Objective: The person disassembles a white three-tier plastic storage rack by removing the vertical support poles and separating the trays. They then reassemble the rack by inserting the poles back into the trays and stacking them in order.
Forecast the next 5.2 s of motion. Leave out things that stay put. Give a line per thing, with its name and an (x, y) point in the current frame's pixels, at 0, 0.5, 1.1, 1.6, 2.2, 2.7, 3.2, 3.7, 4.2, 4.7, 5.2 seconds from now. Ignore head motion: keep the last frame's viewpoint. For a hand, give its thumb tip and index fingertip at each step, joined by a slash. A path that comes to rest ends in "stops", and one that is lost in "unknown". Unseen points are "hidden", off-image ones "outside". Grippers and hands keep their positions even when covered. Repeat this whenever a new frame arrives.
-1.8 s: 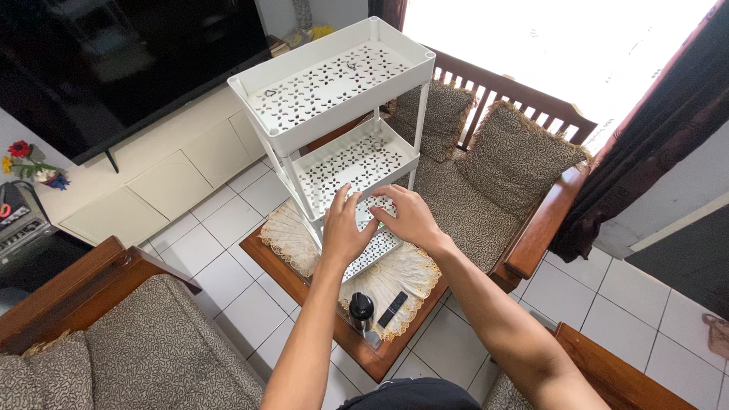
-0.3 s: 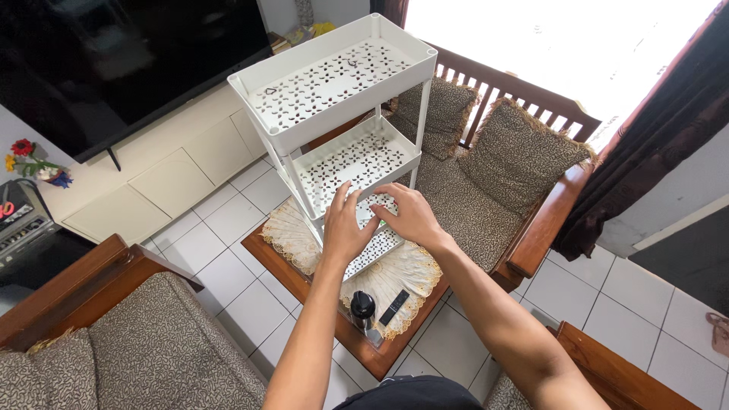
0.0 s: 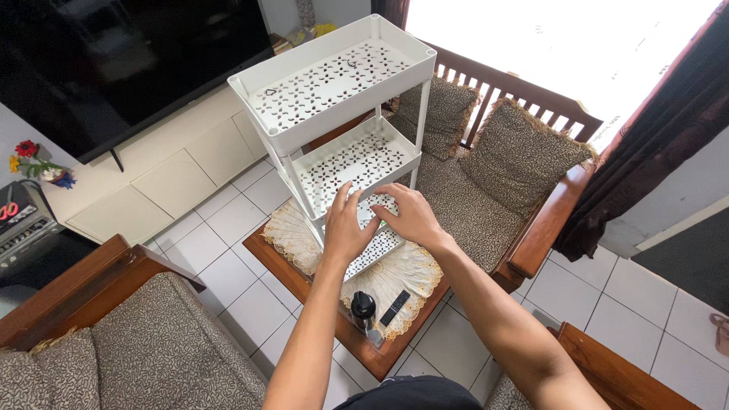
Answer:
white tiered plastic rack: (350, 166) (350, 166) (350, 166) (350, 166) (337, 147) (335, 135) (335, 137) (307, 127) (302, 121) (305, 118) (312, 124)
white perforated tray with red logo: (334, 80) (334, 80) (334, 80) (334, 80) (301, 67) (296, 52) (336, 60) (299, 41) (303, 37) (304, 25) (295, 22)
left hand: (377, 218)/(359, 189) (384, 219)/(368, 189) (398, 225)/(380, 201) (316, 181)/(273, 178) (266, 117)/(286, 147) (257, 96)/(279, 129) (235, 75)/(255, 97) (211, 58)/(232, 77) (211, 42)/(226, 52) (327, 60)/(333, 30) (334, 61)/(342, 38)
right hand: (374, 207)/(375, 191) (381, 208)/(384, 191) (409, 218)/(408, 201) (383, 213)/(383, 199) (398, 199)/(402, 192) (419, 140)/(424, 134) (416, 84)/(411, 105) (345, 84)/(352, 89) (347, 86)/(355, 99) (351, 70)/(357, 78) (344, 65)/(355, 72)

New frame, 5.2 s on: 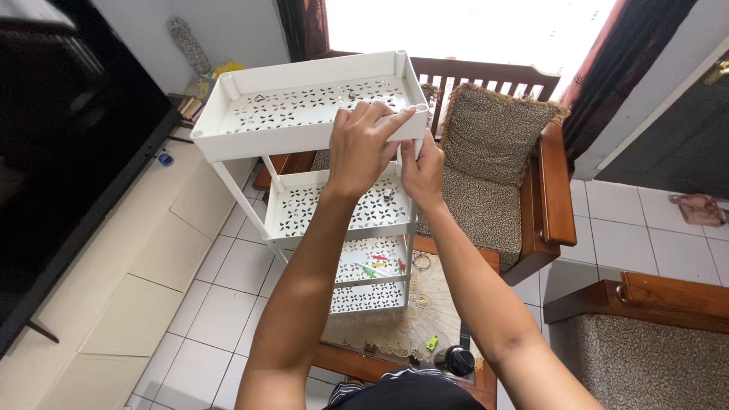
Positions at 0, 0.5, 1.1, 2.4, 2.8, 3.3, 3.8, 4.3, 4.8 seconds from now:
white tiered plastic rack: (351, 214) (351, 215) (354, 218) (334, 239) (345, 220) (350, 225) (348, 225) (354, 222) (357, 223)
white perforated tray with red logo: (312, 107) (310, 107) (312, 112) (310, 121) (319, 110) (314, 93) (320, 90) (327, 92) (328, 93)
left hand: (402, 138)/(414, 108) (400, 141)/(415, 108) (408, 138)/(416, 101) (317, 187)/(305, 150) (273, 181)/(262, 158) (342, 169)/(338, 131) (369, 150)/(357, 125) (373, 160)/(363, 135) (377, 162)/(366, 137)
right hand: (405, 137)/(407, 138) (403, 135)/(403, 133) (414, 134)/(411, 154) (439, 120)/(417, 153) (418, 138)/(402, 167) (396, 144)/(380, 162) (378, 148)/(369, 148) (382, 154)/(378, 153) (384, 153)/(384, 164)

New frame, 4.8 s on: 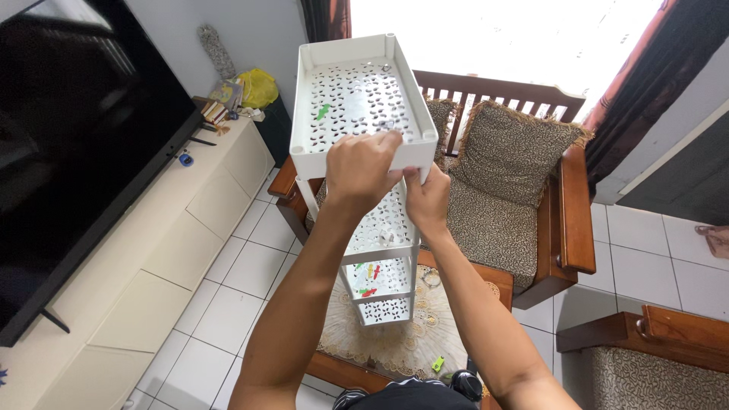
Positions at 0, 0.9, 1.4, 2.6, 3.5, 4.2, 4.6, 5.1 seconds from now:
white tiered plastic rack: (378, 228) (366, 241) (363, 252) (382, 228) (400, 219) (399, 223) (390, 233) (372, 254)
white perforated tray with red logo: (360, 102) (344, 118) (353, 136) (366, 146) (371, 121) (370, 125) (356, 135) (347, 147)
white plastic support pole: hidden hidden hidden (463, 205) (481, 181) (485, 183) (387, 246) (387, 246)
left hand: (403, 169)/(395, 145) (371, 188)/(363, 170) (368, 214)/(355, 200) (291, 146)/(288, 140) (452, 156)/(445, 135) (448, 167)/(440, 149) (419, 194)/(409, 174) (373, 214)/(364, 192)
right hand: (410, 162)/(408, 172) (436, 130)/(422, 142) (428, 68)/(403, 81) (510, 145)/(482, 172) (462, 157)/(457, 154) (480, 167)/(465, 184) (497, 143)/(470, 144) (486, 125)/(440, 125)

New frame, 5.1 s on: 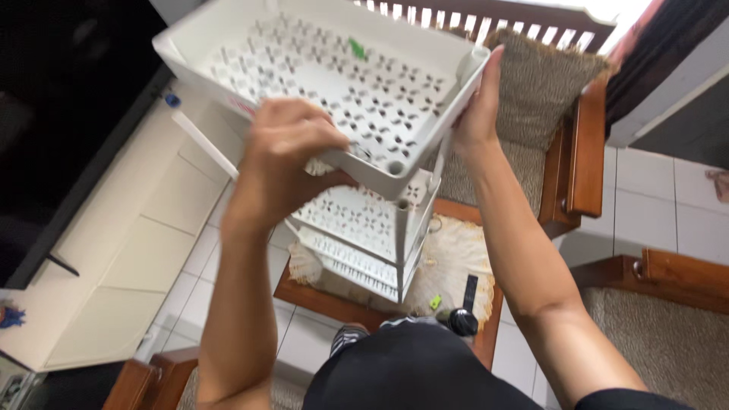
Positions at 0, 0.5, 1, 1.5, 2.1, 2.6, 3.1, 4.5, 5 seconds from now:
white tiered plastic rack: (359, 216) (376, 195) (384, 200) (387, 193) (384, 188) (381, 182) (361, 177) (405, 182) (405, 182)
white perforated tray with red logo: (328, 89) (356, 78) (354, 78) (355, 45) (357, 35) (346, 27) (302, 17) outside outside
white plastic support pole: (447, 146) (447, 157) (449, 162) (451, 145) (452, 132) (455, 133) (453, 131) hidden hidden
left hand: (358, 175)/(346, 150) (323, 162)/(307, 136) (341, 141)/(336, 116) (442, 111)/(416, 113) (443, 91)/(417, 92) (432, 53)/(410, 56) (356, 50)/(328, 49) outside outside
right hand: (503, 59)/(446, 58) (504, 92)/(464, 126) (495, 107)/(457, 118) (468, 98)/(440, 112) (439, 99)/(438, 100) (459, 88)/(456, 117) (483, 82)/(461, 97) (220, 396)/(192, 390) outside

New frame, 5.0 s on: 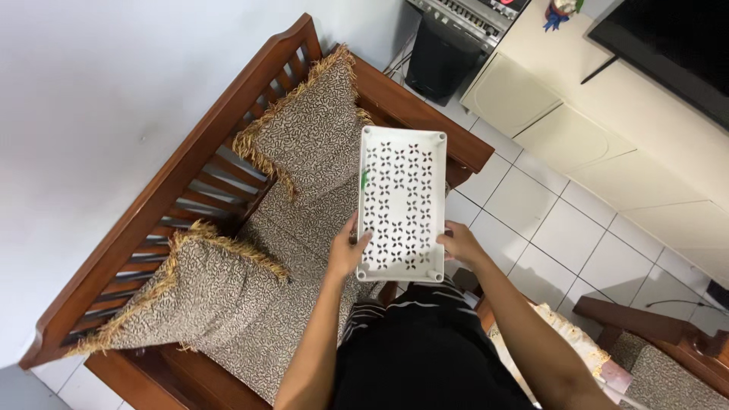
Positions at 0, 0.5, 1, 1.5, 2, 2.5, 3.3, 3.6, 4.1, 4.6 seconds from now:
white tiered plastic rack: outside outside outside outside outside outside outside (618, 344) stops
white perforated tray with red logo: (401, 205) (407, 103) (395, 87) (393, 78) (398, 49) (398, 49) (398, 49) (398, 49) hidden hidden
white plastic support pole: outside outside outside outside outside outside outside (595, 372) (575, 359) (568, 369)
left hand: (369, 236)/(356, 213) (365, 153)/(354, 150) (372, 128)/(362, 125) (371, 126)/(359, 120) (380, 117)/(372, 98) (470, 132)/(479, 121) (551, 337)/(564, 349) (528, 333)/(545, 339) (527, 337)/(539, 340) (524, 338)/(532, 337)
right hand: (439, 238)/(435, 228) (416, 132)/(417, 130) (399, 121)/(400, 123) (393, 109)/(399, 120) (409, 110)/(410, 116) (469, 138)/(472, 137) (563, 381)/(569, 382) (584, 375)/(602, 382) (572, 364)/(569, 348) (573, 391)/(549, 357)

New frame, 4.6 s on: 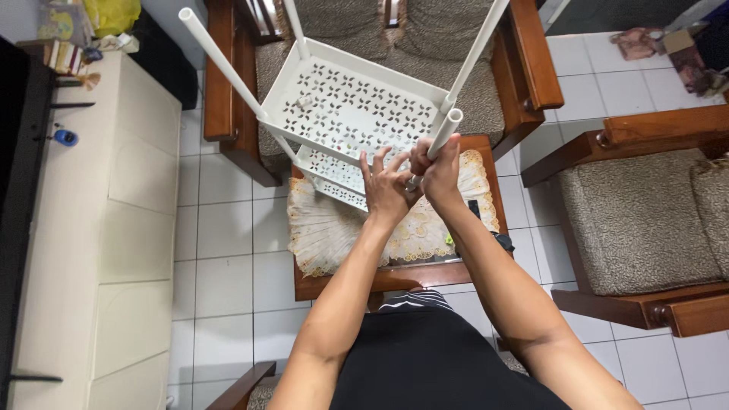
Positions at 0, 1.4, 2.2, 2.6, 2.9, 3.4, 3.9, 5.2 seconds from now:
white plastic support pole: (434, 148) (519, 99) (470, 119) (405, 158) (399, 174) (435, 114) (436, 96) (442, 95)
left hand: (423, 185)/(416, 181) (424, 187)/(414, 180) (430, 173)/(415, 146) (397, 156)/(406, 148) (385, 150)/(394, 150) (444, 109)/(435, 80) (471, 109)/(455, 82) (466, 105)/(462, 80)
right hand: (462, 140)/(433, 165) (575, 96)/(512, 138) (528, 96)/(503, 110) (460, 158)/(446, 176) (482, 175)/(475, 188) (526, 88)/(518, 97) (519, 6)/(480, 25) (517, 21)/(482, 51)

